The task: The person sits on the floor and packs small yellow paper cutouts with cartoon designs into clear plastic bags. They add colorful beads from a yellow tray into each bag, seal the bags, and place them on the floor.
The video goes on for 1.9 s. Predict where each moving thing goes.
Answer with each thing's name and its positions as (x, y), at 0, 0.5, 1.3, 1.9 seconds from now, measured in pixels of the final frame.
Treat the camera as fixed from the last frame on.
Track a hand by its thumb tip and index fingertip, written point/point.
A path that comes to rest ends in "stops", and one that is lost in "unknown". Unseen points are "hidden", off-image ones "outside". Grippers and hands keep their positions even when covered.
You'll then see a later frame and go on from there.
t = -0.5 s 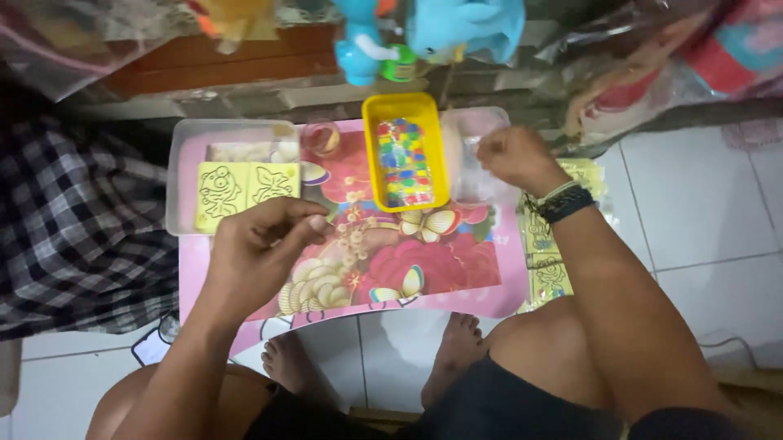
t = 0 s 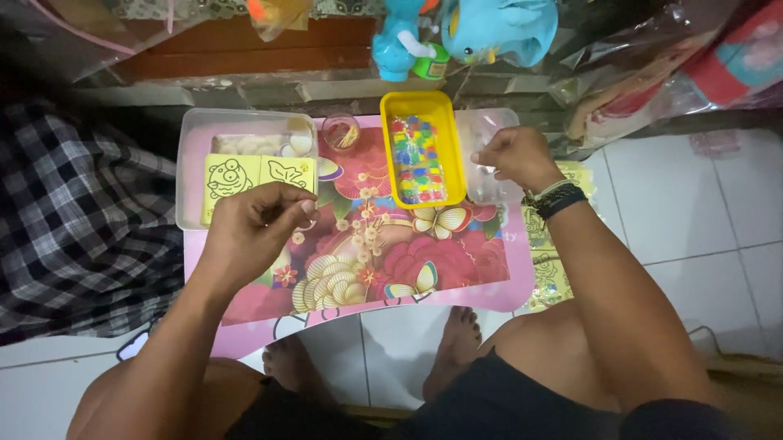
small clear plastic bag: (482, 165) (477, 152) (489, 102) (317, 176)
left hand: (306, 207)/(313, 204) (299, 211)/(305, 206) (307, 206)/(326, 197) (319, 210)/(333, 195)
right hand: (481, 156)/(488, 152) (493, 133)/(497, 135) (499, 108)/(495, 98) (335, 304)/(321, 276)

